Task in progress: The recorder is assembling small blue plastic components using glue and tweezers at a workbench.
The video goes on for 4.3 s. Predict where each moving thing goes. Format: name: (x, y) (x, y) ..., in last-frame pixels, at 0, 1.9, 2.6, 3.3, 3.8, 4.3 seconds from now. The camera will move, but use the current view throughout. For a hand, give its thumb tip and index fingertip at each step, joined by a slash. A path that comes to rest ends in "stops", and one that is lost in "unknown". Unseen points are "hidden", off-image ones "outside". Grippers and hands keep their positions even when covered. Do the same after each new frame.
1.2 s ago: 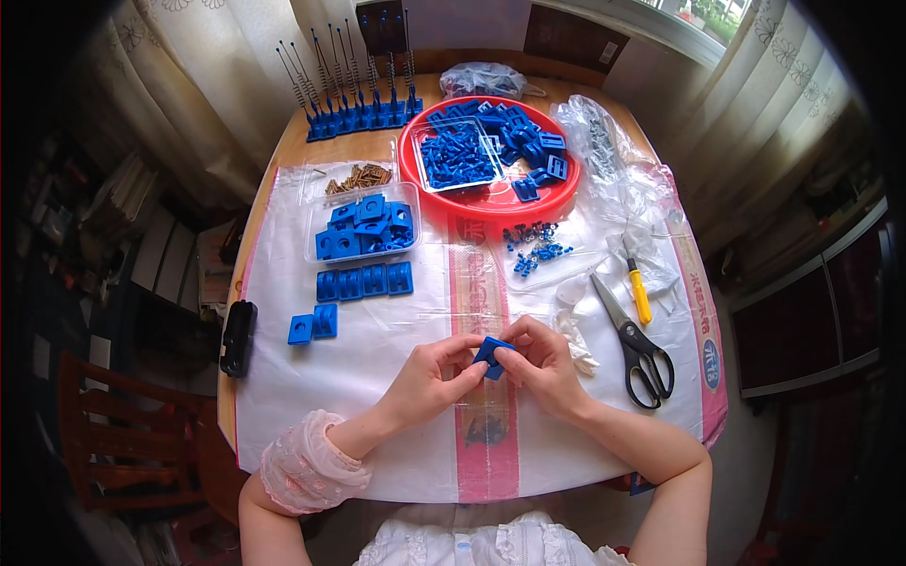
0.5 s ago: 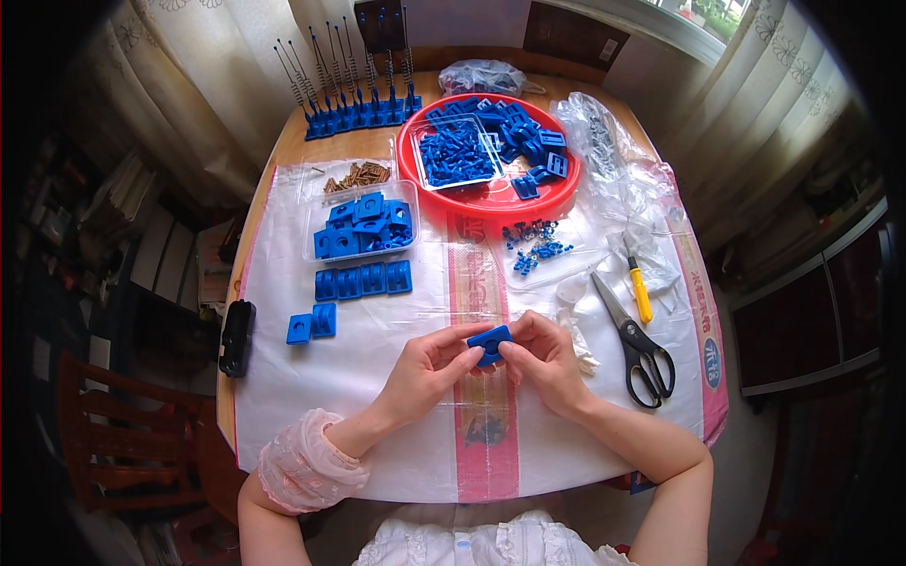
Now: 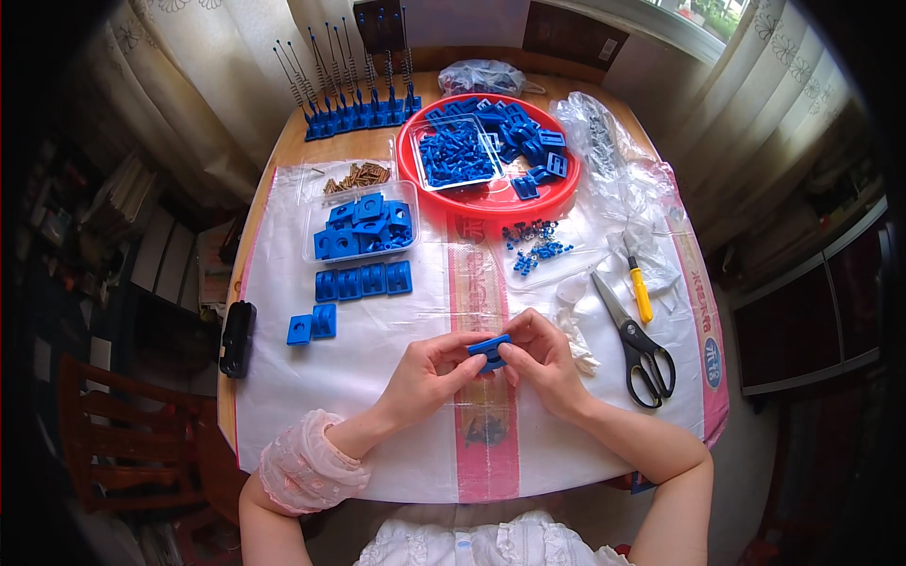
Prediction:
blue square plastic clip with round hole: (490, 351) (490, 351) (489, 350) (479, 330) stops
left hand: (481, 360)/(496, 338) (482, 359)/(498, 332) (480, 359)/(491, 334) (466, 345)/(476, 322) stops
right hand: (502, 346)/(503, 342) (502, 346)/(501, 344) (504, 345)/(500, 335) (495, 370)/(471, 334) (510, 356)/(506, 341) (512, 331)/(518, 332)

